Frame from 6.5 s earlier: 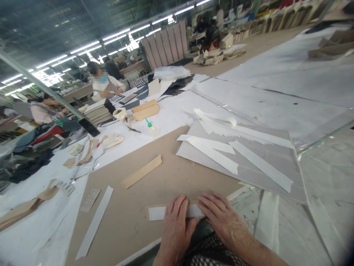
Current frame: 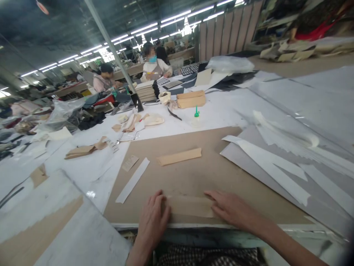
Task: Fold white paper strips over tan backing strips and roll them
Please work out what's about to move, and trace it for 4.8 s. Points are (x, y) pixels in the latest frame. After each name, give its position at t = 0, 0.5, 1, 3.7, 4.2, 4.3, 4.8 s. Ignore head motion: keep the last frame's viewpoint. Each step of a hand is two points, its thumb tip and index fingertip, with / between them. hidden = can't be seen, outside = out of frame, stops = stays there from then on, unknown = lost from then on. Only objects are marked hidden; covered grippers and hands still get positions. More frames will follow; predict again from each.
tan backing strip: (189, 207) (190, 209) hidden (199, 204) stops
white paper strip: (333, 191) (333, 191) (333, 191) outside (225, 260) (217, 263) (198, 216)
left hand: (165, 205)/(164, 201) (187, 218)/(193, 212) unknown
right hand: (215, 205)/(205, 194) (222, 205)/(210, 194) (311, 209)/(297, 200) outside (255, 253)/(249, 261) (247, 261)/(245, 264) (237, 216)/(237, 219)

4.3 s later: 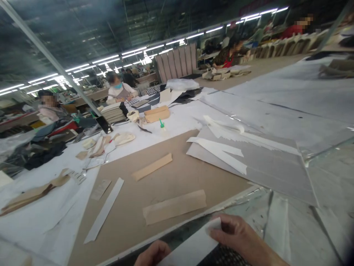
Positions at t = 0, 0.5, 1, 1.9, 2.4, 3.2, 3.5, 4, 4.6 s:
white paper strip: (191, 248) (174, 216) (175, 212) (175, 210) (179, 208) stops
right hand: (208, 230)/(209, 235) (202, 199)/(204, 203) (201, 199)/(205, 201) (200, 198)/(204, 201) (195, 198)/(204, 200) (194, 198)/(204, 200) (196, 197)/(204, 200) stops

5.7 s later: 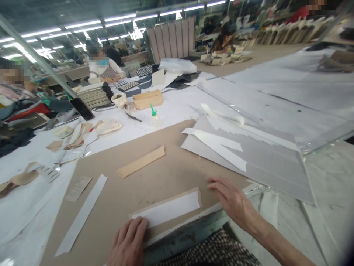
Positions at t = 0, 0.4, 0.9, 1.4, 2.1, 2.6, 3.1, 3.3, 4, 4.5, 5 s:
left hand: (132, 236)/(145, 220) (190, 220)/(194, 208) (192, 211)/(195, 206) (190, 210)/(196, 201) (191, 210)/(194, 198) (190, 210)/(194, 199) (190, 209)/(193, 199) (191, 209)/(194, 204) (189, 213)/(194, 205) (188, 213)/(194, 202) (188, 213)/(195, 201)
right hand: (217, 189)/(207, 190) (210, 218)/(198, 206) (208, 200)/(203, 197) (209, 206)/(198, 201) (205, 203)/(198, 199) (206, 196)/(197, 193) (210, 193)/(201, 188) (202, 195)/(197, 186) (198, 184)/(196, 193) (204, 199)/(199, 198) (206, 203)/(197, 200)

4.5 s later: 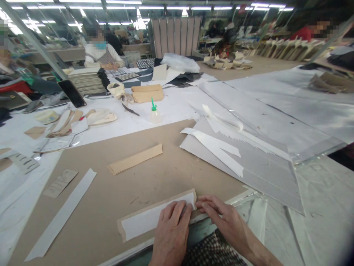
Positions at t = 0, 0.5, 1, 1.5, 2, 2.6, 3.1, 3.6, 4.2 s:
left hand: (185, 217)/(191, 206) (184, 217)/(192, 205) (185, 218)/(191, 205) (189, 223)/(194, 208) (190, 223)/(195, 209) (189, 223)/(194, 209) (194, 230)/(195, 212) (192, 227)/(195, 213) (187, 223)/(192, 212)
right hand: (203, 204)/(197, 202) (204, 208)/(195, 204) (203, 211)/(191, 202) (205, 210)/(192, 204) (203, 211)/(189, 203) (202, 208)/(192, 209) (201, 209)/(193, 209) (203, 209)/(196, 214) (205, 212)/(192, 209)

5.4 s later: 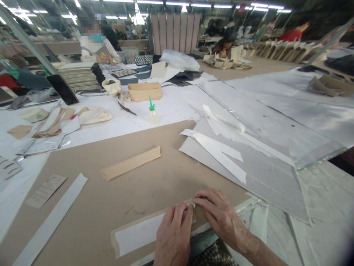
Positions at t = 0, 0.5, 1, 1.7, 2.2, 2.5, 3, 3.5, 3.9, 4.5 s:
left hand: (188, 219)/(192, 205) (185, 220)/(192, 210) (185, 221)/(193, 213) (187, 220)/(194, 210) (187, 221)/(193, 209) (188, 221)/(194, 209) (187, 221)/(194, 210) (181, 219)/(184, 213) (115, 234)/(117, 228) (104, 249)/(109, 221)
right hand: (205, 205)/(191, 200) (204, 206)/(193, 202) (210, 219)/(194, 213) (207, 215)/(195, 211) (205, 214)/(194, 209) (204, 218)/(192, 209) (203, 215)/(191, 206) (212, 211)/(201, 207) (153, 252)/(138, 248) (146, 247)/(129, 245)

